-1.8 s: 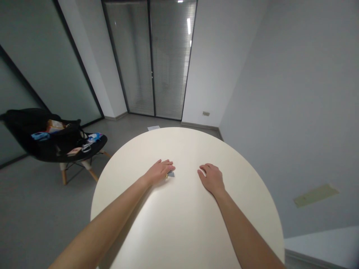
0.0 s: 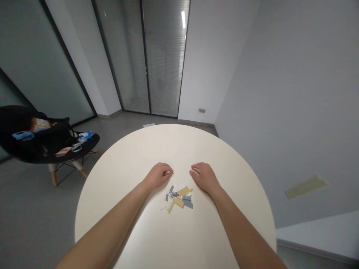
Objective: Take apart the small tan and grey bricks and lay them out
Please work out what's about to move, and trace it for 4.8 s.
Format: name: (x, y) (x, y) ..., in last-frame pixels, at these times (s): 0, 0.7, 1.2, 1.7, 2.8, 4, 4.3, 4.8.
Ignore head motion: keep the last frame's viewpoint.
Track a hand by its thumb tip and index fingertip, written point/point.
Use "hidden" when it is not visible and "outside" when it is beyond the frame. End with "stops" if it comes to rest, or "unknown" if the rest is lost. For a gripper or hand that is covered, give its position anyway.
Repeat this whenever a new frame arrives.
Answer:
small white brick: hidden hidden (173, 186) (177, 174) (201, 163) (206, 162) stops
left hand: (172, 174)/(175, 175) (172, 184)/(175, 185) (170, 181)/(174, 184) (176, 176)/(177, 177) (174, 173)/(175, 173) (183, 189)/(185, 191) (181, 186)/(182, 193) (175, 185)/(181, 187)
right hand: (191, 172)/(191, 169) (174, 187)/(173, 186) (175, 191)/(174, 185) (179, 175)/(179, 173) (202, 162)/(202, 163) (207, 162)/(205, 163) (211, 160)/(209, 161) (209, 160)/(208, 161)

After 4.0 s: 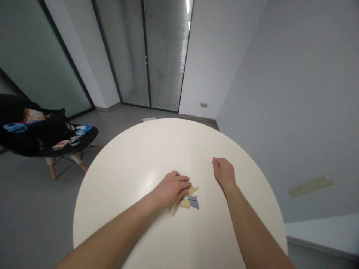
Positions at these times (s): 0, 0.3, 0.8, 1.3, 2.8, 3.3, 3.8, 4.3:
small white brick: hidden hidden (185, 183) (179, 169) (214, 160) (217, 161) (215, 159) (214, 159)
left hand: (190, 190)/(193, 192) (188, 187)/(189, 193) (181, 184)/(187, 187) (179, 177)/(181, 169) (180, 169)/(177, 167) (181, 168)/(179, 171) (182, 169)/(180, 173) (181, 172)/(181, 174)
right hand: (215, 160)/(212, 161) (219, 158)/(217, 158) (217, 158)/(215, 159) (190, 174)/(187, 168) (214, 158)/(213, 159) (220, 162)/(218, 162) (218, 161)/(216, 161) (217, 162)/(215, 161)

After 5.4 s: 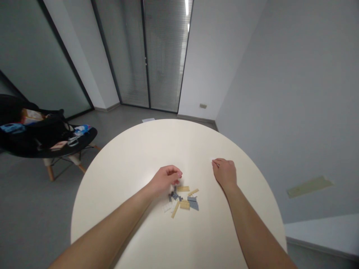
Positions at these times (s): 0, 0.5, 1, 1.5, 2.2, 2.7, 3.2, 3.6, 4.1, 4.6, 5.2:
oblong tan brick: (183, 188) (185, 188) (184, 182) (182, 173) (183, 175) (214, 165) (214, 169) stops
wide tan brick: (185, 205) (185, 205) (185, 205) (185, 205) (185, 205) (185, 205) (185, 205) (185, 205) (185, 204) (185, 203) (187, 186)
left hand: (182, 175)/(182, 177) (184, 194)/(185, 193) (182, 182)/(184, 186) (186, 179)/(183, 175) (186, 178)/(184, 178) (185, 173)/(183, 174) (186, 174)/(183, 177) (184, 176)/(182, 178) (188, 205)/(186, 203) (186, 213)/(185, 204) (186, 188)/(186, 188)
right hand: (214, 162)/(213, 163) (215, 161)/(214, 160) (203, 165)/(200, 164) (184, 183)/(183, 167) (184, 183)/(182, 169) (212, 167)/(214, 163) (213, 171)/(213, 167) (213, 172)/(212, 167) (214, 173)/(212, 167) (214, 171)/(213, 167) (210, 167)/(208, 163)

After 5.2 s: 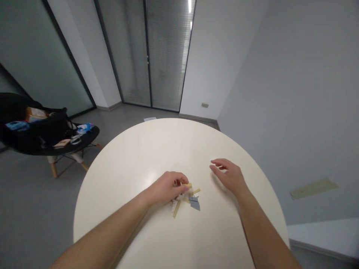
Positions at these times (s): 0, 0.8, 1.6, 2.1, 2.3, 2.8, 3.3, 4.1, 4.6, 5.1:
wide tan brick: (188, 187) (190, 179) (217, 180) stops
flat grey brick: (194, 199) (194, 199) (194, 199) (194, 199) (194, 199) (193, 200) (188, 184) (199, 175) (223, 182) (220, 182)
left hand: (188, 188)/(188, 188) (188, 181)/(187, 170) (187, 179)/(186, 178) (186, 183)/(186, 185) (189, 194)/(191, 194) (190, 203)/(192, 204) (189, 187)/(186, 186) (189, 180)/(188, 175) (186, 178)/(186, 177) (185, 179)/(186, 179)
right hand: (212, 167)/(211, 164) (194, 183)/(194, 184) (220, 182)/(222, 185) (217, 180)/(220, 185) (216, 174)/(219, 180) (213, 169)/(215, 173) (192, 185)/(192, 186) (202, 178)/(197, 172) (223, 177)/(222, 180) (216, 176)/(219, 178)

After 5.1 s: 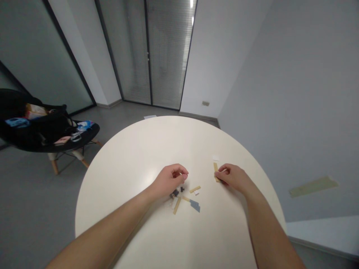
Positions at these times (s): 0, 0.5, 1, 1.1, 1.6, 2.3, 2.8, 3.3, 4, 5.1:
tiny pale grey brick: (197, 194) (197, 194) (195, 192) (195, 192) (187, 179) (205, 169) (222, 178) stops
left hand: (186, 176)/(187, 176) (187, 176)/(187, 177) (187, 177)/(186, 178) (187, 177)/(187, 177) (189, 178)/(187, 172) (186, 173)/(183, 170) (185, 173)/(183, 172) (185, 172)/(182, 172) (181, 185)/(182, 187) (171, 208)/(178, 203)
right hand: (216, 173)/(219, 175) (215, 172)/(218, 174) (195, 190)/(196, 191) (196, 191)/(196, 191) (188, 182)/(190, 184) (208, 172)/(208, 170) (224, 181)/(223, 179) (222, 178)/(222, 178) (219, 178)/(220, 178) (199, 210)/(201, 205)

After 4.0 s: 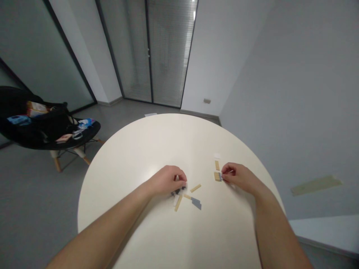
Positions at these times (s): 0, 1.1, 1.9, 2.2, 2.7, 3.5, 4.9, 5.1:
flat grey brick: (198, 205) (198, 202) (199, 206) (196, 198) (202, 176) (233, 159) hidden (234, 159)
thin white brick: hidden hidden (178, 200) (183, 200) (182, 201) (183, 202) (188, 182) (188, 180)
left hand: (184, 183)/(186, 185) (174, 206)/(182, 201) (174, 204)/(176, 201) (180, 203)/(182, 201) (183, 198)/(185, 200) (184, 198)/(185, 200) (187, 181)/(186, 182) (188, 179)/(185, 178)
right hand: (223, 176)/(223, 176) (203, 208)/(205, 203) (207, 206)/(202, 207) (202, 202)/(197, 200) (206, 178)/(205, 177) (234, 160)/(233, 159) (225, 156)/(223, 156) (206, 167)/(204, 166)

